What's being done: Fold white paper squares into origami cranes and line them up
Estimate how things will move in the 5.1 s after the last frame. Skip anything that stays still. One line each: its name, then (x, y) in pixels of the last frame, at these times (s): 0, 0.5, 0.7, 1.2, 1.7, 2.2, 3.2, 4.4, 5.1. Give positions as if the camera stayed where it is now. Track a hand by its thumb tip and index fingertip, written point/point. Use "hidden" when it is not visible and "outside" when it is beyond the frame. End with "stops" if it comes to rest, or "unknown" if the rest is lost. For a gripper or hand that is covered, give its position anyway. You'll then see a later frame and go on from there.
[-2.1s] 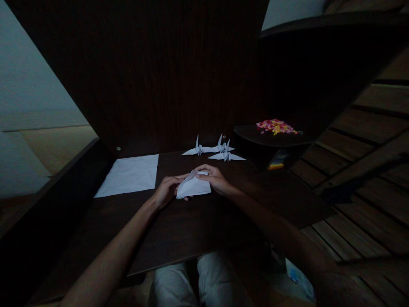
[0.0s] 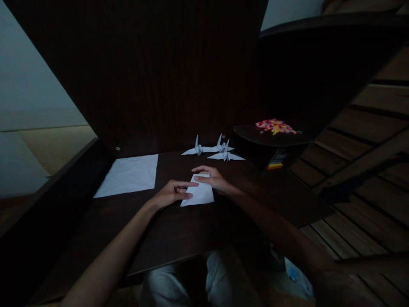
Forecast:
partly folded white origami paper: (200, 192) (193, 175) (192, 176) (191, 170) (191, 172) (188, 175) (192, 180) (192, 187) (194, 187)
left hand: (193, 197)/(198, 186) (192, 188)/(188, 170) (192, 190)/(188, 170) (190, 187)/(184, 166) (189, 185)/(188, 169) (190, 184)/(189, 174) (195, 192)/(194, 181) (185, 179)/(188, 175) (188, 178)/(189, 171)
right hand: (195, 179)/(193, 172) (197, 174)/(200, 160) (198, 174)/(198, 163) (209, 174)/(200, 166) (203, 171)/(198, 167) (198, 177)/(195, 176) (196, 174)/(198, 166) (196, 174)/(194, 175) (196, 175)/(196, 172)

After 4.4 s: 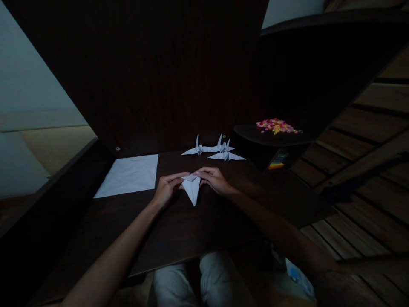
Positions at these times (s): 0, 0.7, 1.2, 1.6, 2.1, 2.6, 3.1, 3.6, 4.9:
partly folded white origami paper: (192, 187) (194, 188) (194, 186) (193, 183) (194, 182) (192, 175) (191, 170) (191, 172) (191, 180)
left hand: (185, 180)/(188, 175) (188, 179)/(189, 171) (191, 186)/(189, 170) (188, 176)/(189, 177) (187, 177)/(189, 174) (189, 179)/(186, 165) (187, 179)/(187, 168) (186, 183)/(192, 175) (186, 174)/(179, 161)
right hand: (197, 174)/(194, 175) (196, 175)/(196, 172) (196, 174)/(196, 172) (197, 172)/(197, 170) (196, 175)/(197, 167) (196, 176)/(193, 167) (197, 176)/(194, 167) (198, 176)/(193, 177) (195, 177)/(194, 175)

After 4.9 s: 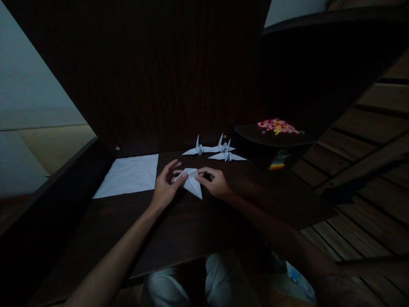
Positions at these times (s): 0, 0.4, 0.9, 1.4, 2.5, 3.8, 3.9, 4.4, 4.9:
partly folded white origami paper: (192, 181) (190, 180) (193, 184) (198, 186) (192, 183) (191, 187) stops
left hand: (186, 175)/(179, 161) (186, 175)/(176, 161) (187, 178)/(182, 164) (191, 182)/(189, 171) (187, 177)/(186, 178) (186, 199)/(186, 183) (185, 200)/(185, 184) (183, 191)/(185, 184) (183, 183)/(184, 172)
right hand: (195, 177)/(195, 175) (195, 177)/(195, 175) (195, 176)/(195, 173) (198, 173)/(197, 173) (207, 175)/(206, 179) (198, 184)/(193, 180) (199, 188)/(194, 181) (202, 193)/(195, 181) (199, 180)/(193, 174)

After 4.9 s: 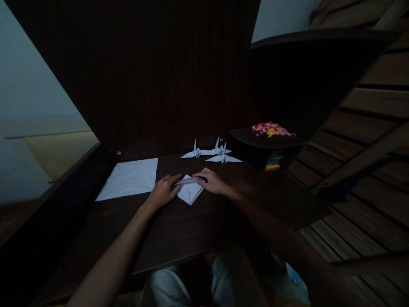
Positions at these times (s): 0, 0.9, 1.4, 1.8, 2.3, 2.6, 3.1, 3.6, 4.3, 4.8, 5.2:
left hand: (181, 185)/(182, 175) (181, 183)/(180, 172) (177, 185)/(181, 180) (177, 185)/(181, 180) (177, 186)/(181, 180) (178, 187)/(180, 181) (183, 185)/(183, 179) (184, 183)/(182, 175) (188, 188)/(188, 178) (189, 192)/(187, 177) (189, 193)/(187, 178)

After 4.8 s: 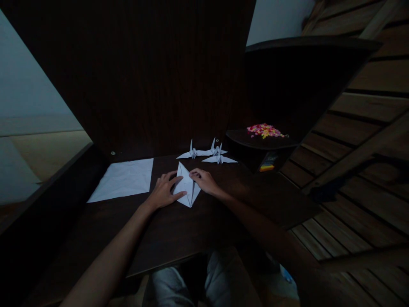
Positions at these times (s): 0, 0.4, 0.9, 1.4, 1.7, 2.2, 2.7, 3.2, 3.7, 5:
partly folded white origami paper: (187, 186) (187, 188) (187, 188) (188, 193) (188, 193) (189, 194) (189, 193) (188, 192) (189, 189) (185, 185)
left hand: (185, 193)/(183, 178) (185, 193)/(183, 179) (186, 194)/(184, 178) (188, 203)/(184, 175) (189, 204)/(188, 177) (189, 208)/(188, 178) (189, 208)/(184, 175) (190, 207)/(183, 175) (189, 204)/(183, 171) (184, 181)/(183, 180)
right hand: (191, 176)/(189, 175) (192, 182)/(187, 178) (189, 190)/(184, 181) (188, 188)/(181, 179) (188, 188)/(181, 180) (186, 183)/(180, 175) (186, 184)/(185, 168) (188, 190)/(188, 173) (189, 182)/(188, 176) (188, 182)/(189, 168)

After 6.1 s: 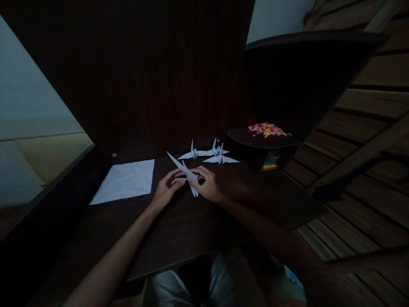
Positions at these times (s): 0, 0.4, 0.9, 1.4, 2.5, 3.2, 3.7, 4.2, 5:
partly folded white origami paper: (187, 174) (183, 175) (183, 181) (184, 180) (188, 182) (193, 179) stops
left hand: (185, 181)/(183, 169) (182, 180)/(183, 171) (179, 180)/(172, 164) (171, 188)/(179, 171) (178, 179)/(182, 173) (182, 180)/(184, 172) (186, 184)/(185, 172) (188, 184)/(186, 174) (189, 186)/(188, 174)
right hand: (189, 180)/(187, 172) (184, 191)/(180, 180) (192, 180)/(185, 173) (200, 182)/(188, 171) (192, 177)/(190, 173) (191, 178)/(192, 172) (189, 180)/(192, 173) (188, 182)/(193, 173) (189, 183)/(195, 170)

